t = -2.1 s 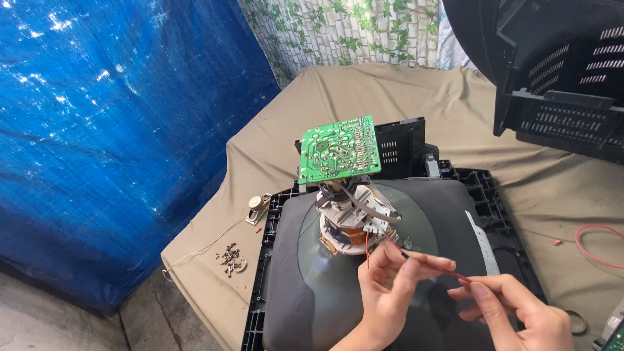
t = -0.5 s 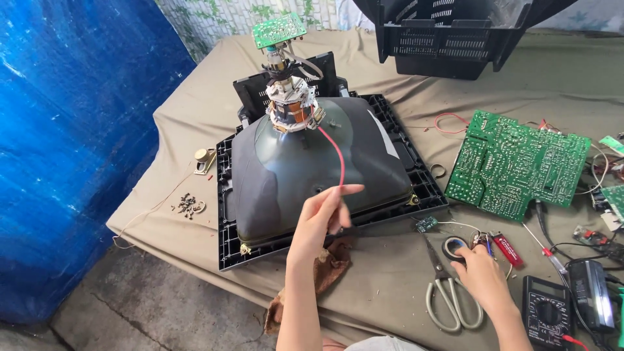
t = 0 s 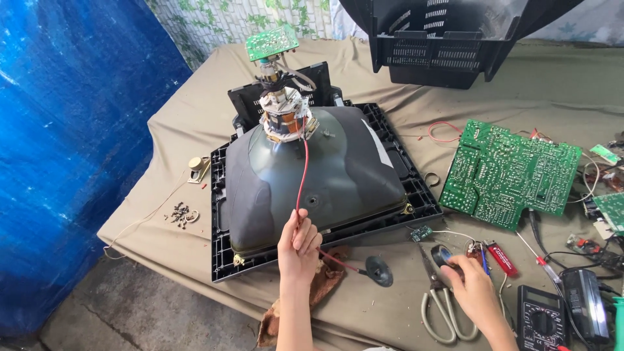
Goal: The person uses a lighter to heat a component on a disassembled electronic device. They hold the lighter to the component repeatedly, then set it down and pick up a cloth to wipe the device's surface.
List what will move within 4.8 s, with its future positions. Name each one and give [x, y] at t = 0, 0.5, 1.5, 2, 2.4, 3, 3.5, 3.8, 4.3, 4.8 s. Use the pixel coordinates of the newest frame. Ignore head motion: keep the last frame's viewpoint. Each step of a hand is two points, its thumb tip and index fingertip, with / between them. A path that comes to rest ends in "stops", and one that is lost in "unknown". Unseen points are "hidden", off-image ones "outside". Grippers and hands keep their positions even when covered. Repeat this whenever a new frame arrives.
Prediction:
red cable with black suction cap: [298, 200] [329, 190] [292, 182] [300, 179] [309, 186] [330, 182] [325, 182] stops
roll of black electrical tape: [442, 256] [430, 251] [414, 230] hidden hidden hidden hidden hidden hidden hidden
red lighter: [501, 258] [501, 258] [508, 249] [436, 192] [325, 163] [306, 153] [300, 153] [298, 153] [300, 149] [310, 145]
left hand: [296, 213]/[306, 214] [317, 217]/[333, 223] [359, 228]/[361, 219] [293, 191]/[293, 178] [305, 205]/[323, 194] [328, 196]/[344, 182] [321, 195]/[340, 181] stops
right hand: [446, 269]/[447, 265] [446, 265]/[428, 255] [488, 257]/[496, 241] [427, 193]/[422, 202] [322, 147]/[326, 171] [304, 140]/[314, 164] [302, 144]/[310, 163] [299, 142]/[307, 163] [303, 142]/[309, 158] [310, 126]/[306, 147]

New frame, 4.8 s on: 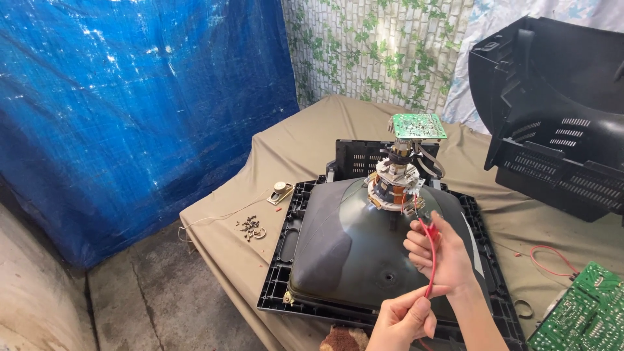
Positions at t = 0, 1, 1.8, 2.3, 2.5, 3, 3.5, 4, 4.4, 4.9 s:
red cable with black suction cap: [432, 279] [423, 278] [416, 279] [415, 277] stops
red lighter: [430, 233] [419, 224] [424, 239] [413, 234] [419, 235] [415, 234] [413, 231] [435, 221] [437, 219] [440, 221]
left hand: [429, 296]/[449, 287] [417, 295]/[436, 289] [411, 295]/[428, 300] [409, 294]/[428, 298] stops
right hand: [432, 212]/[419, 230] [418, 215]/[411, 217] [428, 217]/[422, 250] [414, 222]/[415, 243] [423, 214]/[419, 244] [418, 220]/[416, 246] [415, 220]/[412, 243] [424, 210]/[418, 221] [416, 213]/[409, 211] [417, 212]/[403, 211]

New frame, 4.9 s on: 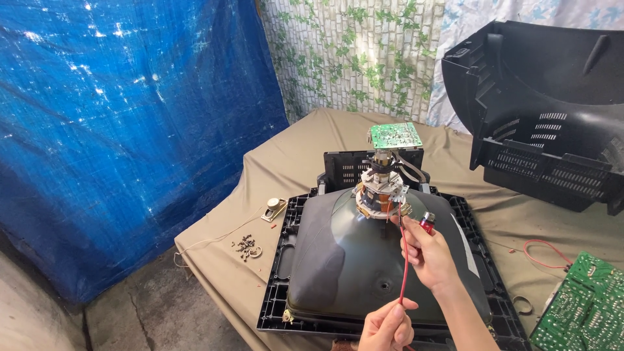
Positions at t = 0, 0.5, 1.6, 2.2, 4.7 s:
red cable with black suction cap: [405, 280] [411, 281] [414, 290] [435, 296] [434, 291]
red lighter: [426, 225] [418, 225] [418, 248] [412, 255] [428, 226]
left hand: [401, 306]/[417, 304] [408, 307]/[425, 305] [412, 315]/[429, 323] [437, 333]/[457, 333] unknown
right hand: [403, 219]/[390, 219] [402, 217]/[399, 230] [422, 228]/[412, 260] [414, 230]/[412, 268] [410, 221]/[411, 238]

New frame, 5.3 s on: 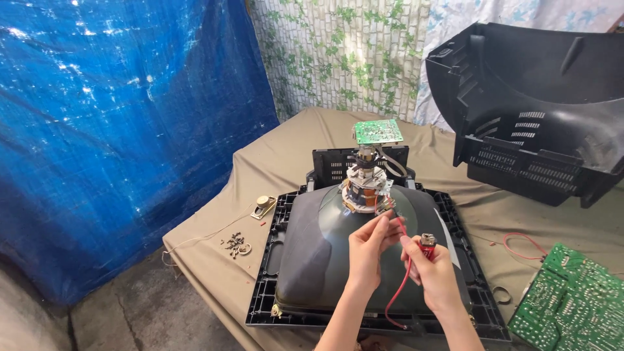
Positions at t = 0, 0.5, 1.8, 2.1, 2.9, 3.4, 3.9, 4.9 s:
red cable with black suction cap: [405, 280] [392, 281] [397, 283] [409, 282] [398, 282] stops
red lighter: [427, 249] [411, 261] [423, 260] [425, 254] [418, 258] [413, 258] [419, 261] [416, 270]
left hand: [387, 220]/[393, 211] [393, 217]/[395, 210] [390, 215]/[397, 211] [389, 213]/[393, 210] [391, 214]/[400, 226] [386, 212]/[392, 211] [389, 217]/[402, 212] [387, 212]/[405, 222]
right hand: [404, 240]/[407, 263] [394, 250]/[411, 273] [398, 249]/[395, 271] [411, 246]/[413, 267] [402, 248]/[400, 271] [396, 249]/[394, 270] [398, 251]/[396, 273] [396, 256]/[400, 284]

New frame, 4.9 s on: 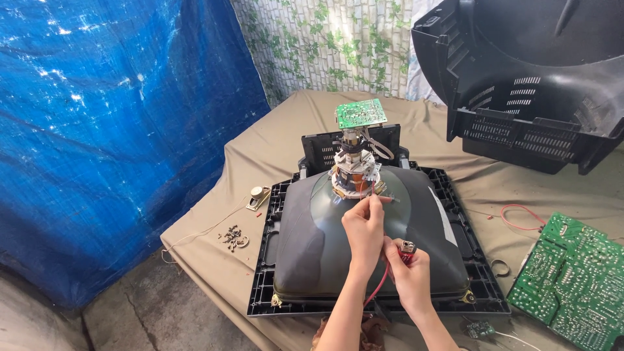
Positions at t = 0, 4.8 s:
red cable with black suction cap: [386, 269] [398, 258]
red lighter: [407, 253] [398, 191]
right hand: [386, 240]/[391, 268] [371, 192]/[377, 199]

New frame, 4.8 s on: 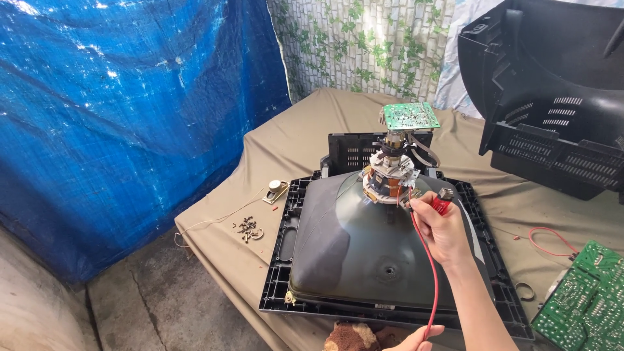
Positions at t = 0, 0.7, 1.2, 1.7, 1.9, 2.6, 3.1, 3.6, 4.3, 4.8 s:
red cable with black suction cap: [435, 273] [440, 276] [420, 269] [434, 276] [442, 279] [438, 281] [437, 282] [434, 279] [434, 272] [444, 269]
red lighter: [441, 203] [437, 218] [475, 304] outside outside outside outside outside outside outside
right hand: [411, 200]/[416, 208] [412, 211]/[409, 227] [451, 297]/[447, 302] outside outside outside outside outside outside outside

